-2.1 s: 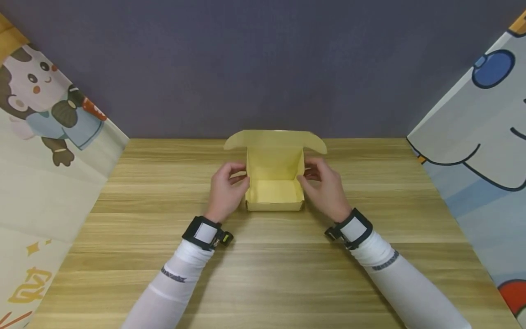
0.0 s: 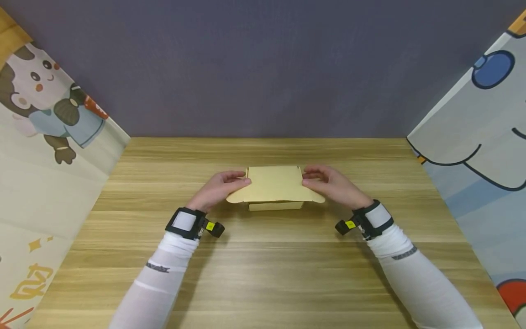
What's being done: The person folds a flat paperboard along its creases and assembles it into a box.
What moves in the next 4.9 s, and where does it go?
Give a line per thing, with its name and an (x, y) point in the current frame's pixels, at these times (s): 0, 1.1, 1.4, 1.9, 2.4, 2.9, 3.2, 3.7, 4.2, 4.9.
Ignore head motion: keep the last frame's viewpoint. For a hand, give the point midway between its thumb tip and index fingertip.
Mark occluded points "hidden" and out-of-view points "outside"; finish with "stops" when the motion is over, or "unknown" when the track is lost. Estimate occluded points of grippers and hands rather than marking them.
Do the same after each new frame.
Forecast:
yellow cardboard box: (275, 187) (274, 191) (274, 191) (275, 187) (277, 178) (280, 174) (279, 174) (278, 180) stops
left hand: (249, 177) (250, 186) (251, 186) (250, 180) (243, 167) (244, 162) (246, 168) (240, 170) (242, 176) (249, 178)
right hand: (306, 177) (303, 185) (303, 185) (304, 180) (312, 166) (316, 159) (316, 160) (312, 168) (307, 173) (305, 177)

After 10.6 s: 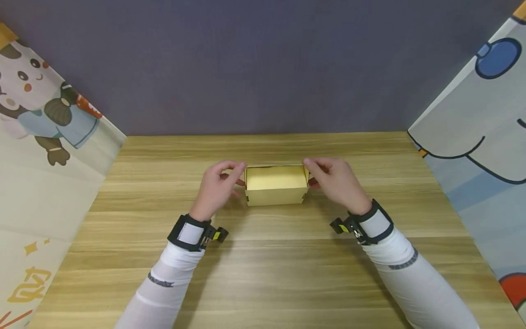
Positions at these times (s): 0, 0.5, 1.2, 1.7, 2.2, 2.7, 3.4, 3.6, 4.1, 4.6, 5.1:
yellow cardboard box: (276, 185) (276, 185) (276, 185) (276, 184) (275, 184) (275, 185) (275, 185) (275, 185) (274, 168) stops
left hand: (246, 168) (247, 165) (247, 175) (246, 177) (249, 180) (248, 181) (249, 181) (249, 180) (244, 168) stops
right hand: (307, 163) (306, 165) (306, 170) (305, 172) (305, 174) (304, 176) (304, 176) (304, 175) (306, 163) (308, 162) (308, 167)

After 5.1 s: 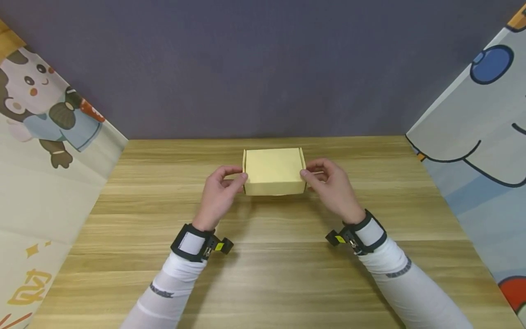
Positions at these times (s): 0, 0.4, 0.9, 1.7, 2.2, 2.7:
yellow cardboard box: (274, 172) (273, 177) (273, 185) (275, 189) stops
left hand: (246, 173) (248, 174) (249, 179) (253, 182) stops
right hand: (307, 170) (302, 170) (300, 174) (301, 179) stops

